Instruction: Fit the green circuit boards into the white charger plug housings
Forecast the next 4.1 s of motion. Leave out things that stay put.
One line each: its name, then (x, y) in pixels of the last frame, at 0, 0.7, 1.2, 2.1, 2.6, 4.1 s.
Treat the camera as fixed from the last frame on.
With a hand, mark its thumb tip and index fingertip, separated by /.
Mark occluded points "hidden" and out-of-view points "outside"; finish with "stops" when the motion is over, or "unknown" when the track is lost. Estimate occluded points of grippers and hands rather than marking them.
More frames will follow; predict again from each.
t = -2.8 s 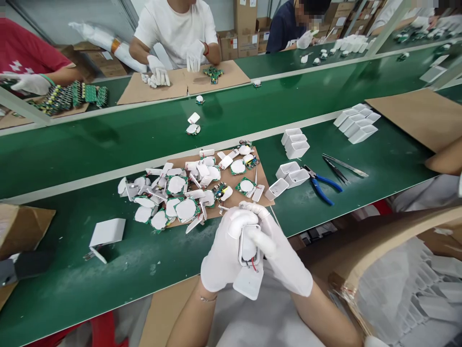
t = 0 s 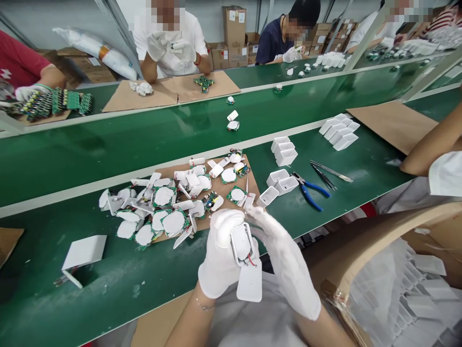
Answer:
white charger housing: (241, 243) (240, 245) (240, 248) (230, 258) (221, 259) (232, 229)
circuit board with white pad and wired end cap: (243, 245) (240, 247) (240, 248) (231, 258) (222, 261) (253, 223)
left hand: (247, 235)/(242, 217) (248, 240)/(245, 224) (245, 240)/(245, 230) (242, 255)/(238, 240) (229, 250)/(230, 235) (228, 240)/(216, 205)

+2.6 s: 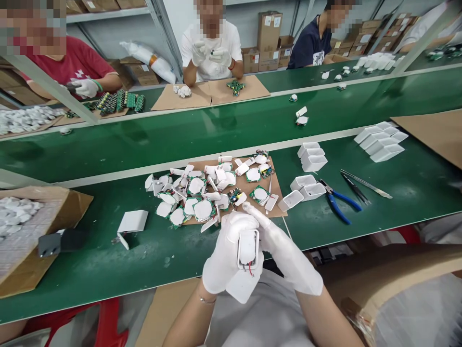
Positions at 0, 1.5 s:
white charger housing: (247, 247) (257, 223)
circuit board with white pad and wired end cap: (248, 249) (278, 221)
left hand: (253, 242)/(256, 227) (253, 232)/(245, 199)
right hand: (253, 231)/(242, 204) (267, 233)/(271, 210)

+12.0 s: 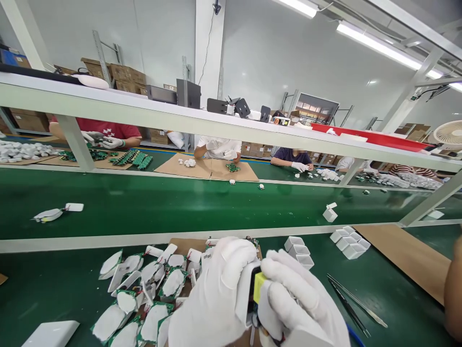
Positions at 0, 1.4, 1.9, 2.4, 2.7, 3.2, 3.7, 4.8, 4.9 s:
white charger housing: (247, 292) (249, 278) (244, 277) (242, 278) (238, 273) (237, 265) (241, 265) stops
circuit board with white pad and wired end cap: (266, 301) (252, 280) (245, 279) (243, 278) (240, 275) (237, 268) (241, 267) stops
left hand: (243, 275)/(253, 253) (263, 279)/(258, 252) (255, 275)/(255, 252) (248, 270)/(252, 251) (249, 273)/(249, 246) (239, 258)/(242, 243) (239, 250)/(246, 239) (238, 247)/(247, 242) (240, 250)/(247, 245)
right hand: (261, 302)/(259, 272) (238, 272)/(239, 226) (238, 285)/(244, 222) (238, 291)/(242, 223) (236, 294)/(240, 224) (248, 275)/(234, 263) (253, 269)/(245, 282) (254, 271)/(245, 275) (254, 271)/(245, 273)

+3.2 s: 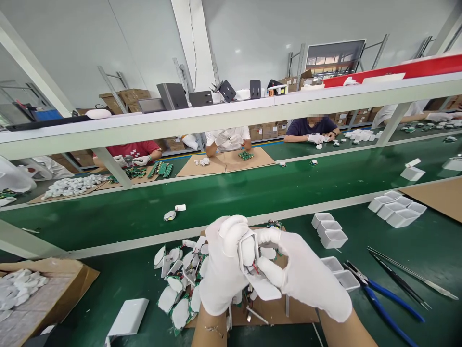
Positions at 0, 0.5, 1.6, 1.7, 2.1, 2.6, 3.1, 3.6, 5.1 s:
white charger housing: (247, 251) (252, 249) (253, 249) (254, 249) (258, 253) (260, 256) (257, 253) (253, 253) (255, 248)
circuit board with white pad and wired end cap: (249, 253) (254, 251) (255, 252) (255, 253) (261, 256) (261, 259) (259, 257) (254, 255) (255, 252)
left hand: (251, 243)/(248, 229) (250, 236)/(252, 226) (248, 233)/(253, 228) (249, 236)/(254, 231) (259, 239)/(261, 232) (262, 243)/(264, 237) (263, 246)/(261, 231) (254, 244)/(256, 228) (253, 240)/(257, 226)
right hand: (262, 258)/(246, 248) (267, 252)/(260, 265) (268, 253)/(259, 258) (268, 253)/(258, 256) (274, 240)/(268, 243) (257, 252)/(247, 218) (254, 238)/(247, 212) (248, 255)/(244, 212) (247, 238)/(248, 210)

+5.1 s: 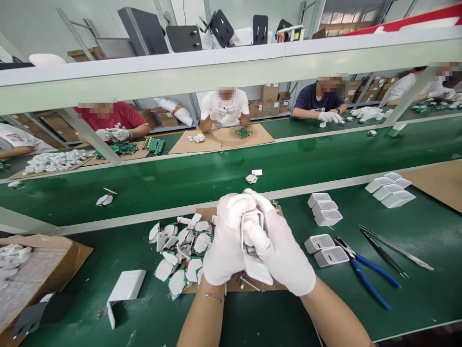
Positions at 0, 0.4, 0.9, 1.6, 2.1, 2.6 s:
white charger housing: (251, 229) (248, 229) (249, 231) (252, 230) (218, 213) (223, 209)
left hand: (250, 221)/(255, 207) (245, 222)/(251, 209) (251, 223)/(254, 206) (258, 225)/(254, 206) (195, 190)/(220, 178) (199, 196)/(231, 187)
right hand: (243, 219)/(245, 189) (239, 242)/(242, 190) (261, 213)/(242, 191) (263, 233)/(247, 189) (309, 204)/(276, 172) (305, 216)/(277, 181)

